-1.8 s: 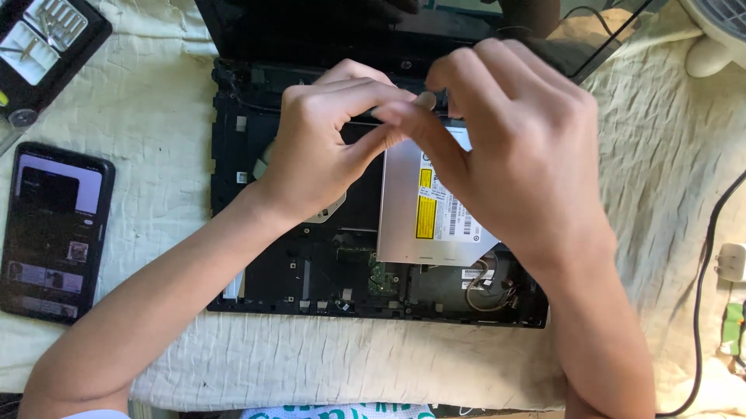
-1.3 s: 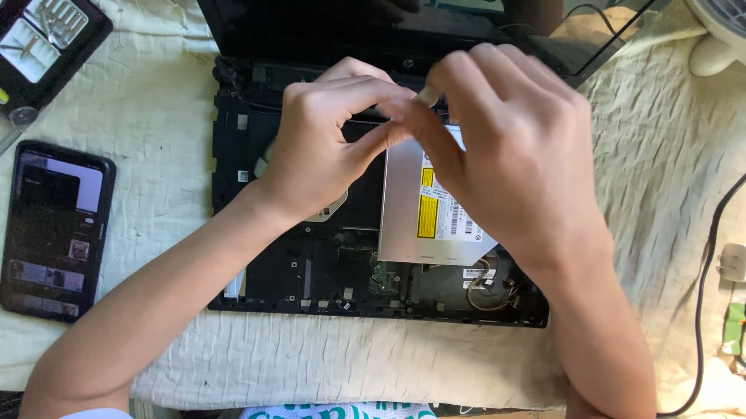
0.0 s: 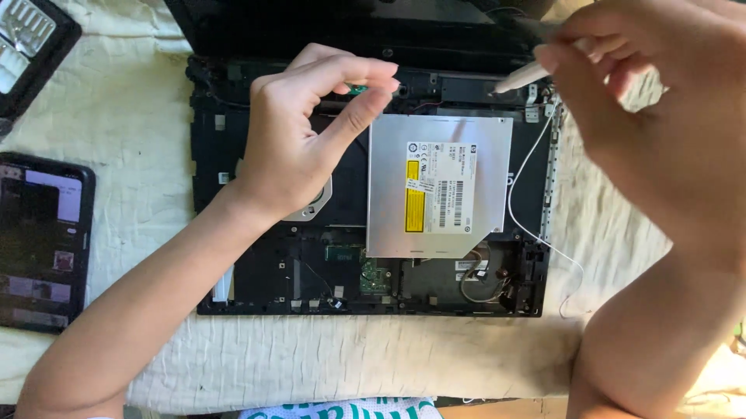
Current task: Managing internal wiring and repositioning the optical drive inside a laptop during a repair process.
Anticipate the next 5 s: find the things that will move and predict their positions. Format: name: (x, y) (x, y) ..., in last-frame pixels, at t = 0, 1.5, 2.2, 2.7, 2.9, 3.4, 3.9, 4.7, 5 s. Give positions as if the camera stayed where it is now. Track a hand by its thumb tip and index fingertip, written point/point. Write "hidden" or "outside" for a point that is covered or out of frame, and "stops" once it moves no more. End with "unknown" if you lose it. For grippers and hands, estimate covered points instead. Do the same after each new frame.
white precision screwdriver: (534, 71) (547, 235) (532, 237) (533, 240) (532, 239) (534, 250) (528, 241) (510, 230) (511, 239)
left hand: (386, 94)/(393, 80) (390, 96)/(395, 93) (388, 95)/(391, 100) (385, 97)/(388, 100) (385, 97)/(389, 99) (383, 97)/(387, 99) (385, 99)/(389, 99) stops
right hand: (546, 44)/(550, 43) (560, 225)/(576, 250) (542, 237)/(558, 246) (542, 242)/(564, 254) (541, 239)/(564, 253) (550, 272)/(553, 263) (535, 249)/(557, 253) (514, 227)/(530, 247) (509, 249)/(511, 218)

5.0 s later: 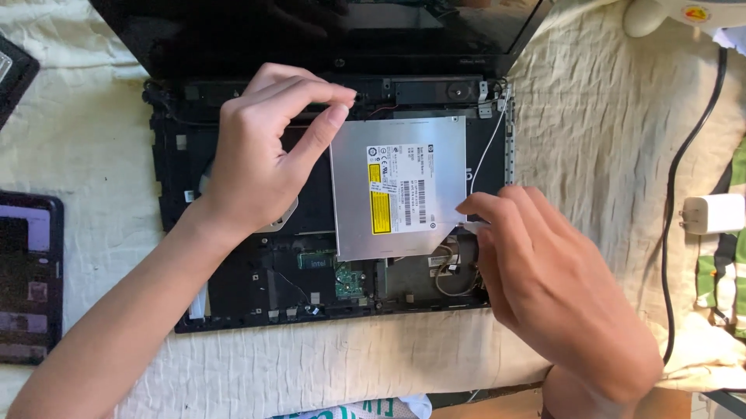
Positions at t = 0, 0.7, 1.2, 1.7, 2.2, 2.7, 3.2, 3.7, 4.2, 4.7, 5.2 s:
white precision screwdriver: (476, 227) (494, 226) (486, 230) (478, 225) (491, 220) (494, 232) (536, 183) (531, 106) (523, 105) (581, 110) (613, 122)
left hand: (343, 108)/(349, 99) (354, 125)/(353, 108) (349, 122)/(351, 110) (347, 119)/(352, 111) (346, 120)/(351, 112) (345, 121)/(350, 113) (313, 105)/(346, 99) (321, 113)/(344, 107) (307, 108)/(340, 105) (341, 182)/(328, 97) (365, 272)/(369, 137)
right hand: (473, 237)/(475, 207) (465, 228)/(490, 213) (480, 239)/(482, 218) (471, 235)/(484, 227) (483, 225)/(478, 201) (490, 241)/(485, 216) (515, 196)/(535, 178) (514, 94)/(526, 100) (510, 92)/(522, 100) (601, 89)/(582, 107) (629, 87)/(609, 127)

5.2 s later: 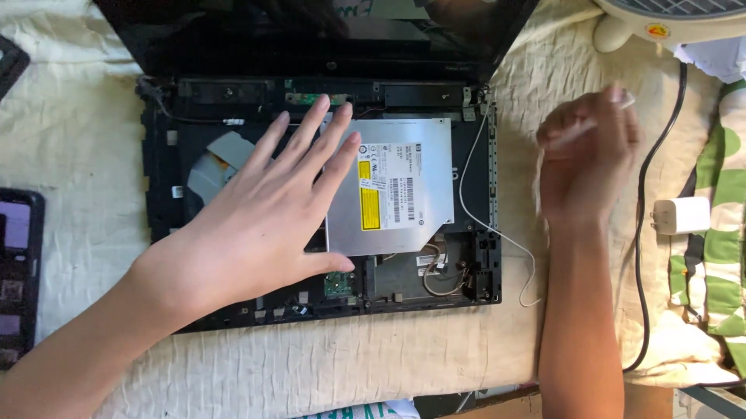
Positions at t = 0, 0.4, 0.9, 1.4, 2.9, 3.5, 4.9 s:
white precision screwdriver: (589, 121) (516, 135) (526, 134) (528, 134) (495, 218) (496, 215) (487, 180)
silver optical drive with black disc tray: (379, 186) (383, 185) (384, 185) (384, 188) (393, 169) (394, 166) (424, 167)
left hand: (355, 267)/(360, 130) (343, 267)/(364, 131) (331, 263)/(366, 156) (323, 249)/(360, 197) (186, 245)/(221, 175) (154, 238)/(203, 157) (272, 251)/(276, 120)
right hand: (602, 89)/(585, 125) (493, 117)/(489, 109) (501, 115)/(497, 119) (503, 116)/(497, 121) (478, 174)/(457, 167) (485, 177)/(460, 164) (505, 205)/(469, 137)

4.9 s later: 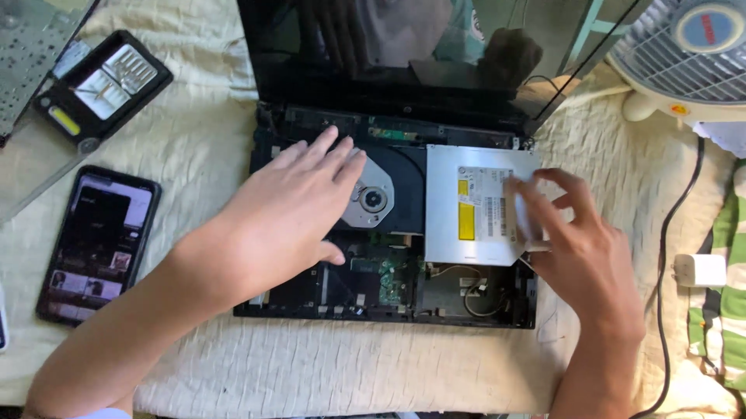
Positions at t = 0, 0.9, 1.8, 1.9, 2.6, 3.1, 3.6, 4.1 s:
white precision screwdriver: (527, 221) (442, 184) (409, 170) (408, 167) (410, 167) (378, 183) hidden hidden
left hand: (336, 262)/(361, 154) (358, 223)/(365, 164) (381, 233)/(360, 201) (374, 232)/(357, 206) (373, 229)/(359, 200) (375, 230)/(354, 211) (375, 229)/(356, 205) (373, 230)/(359, 202)
right hand: (540, 245)/(515, 184) (402, 213)/(428, 203) (381, 176)/(399, 176) (380, 176)/(398, 175) (376, 168)/(411, 179) (391, 186)/(386, 186) (386, 186)/(382, 168) (385, 178)/(388, 166)

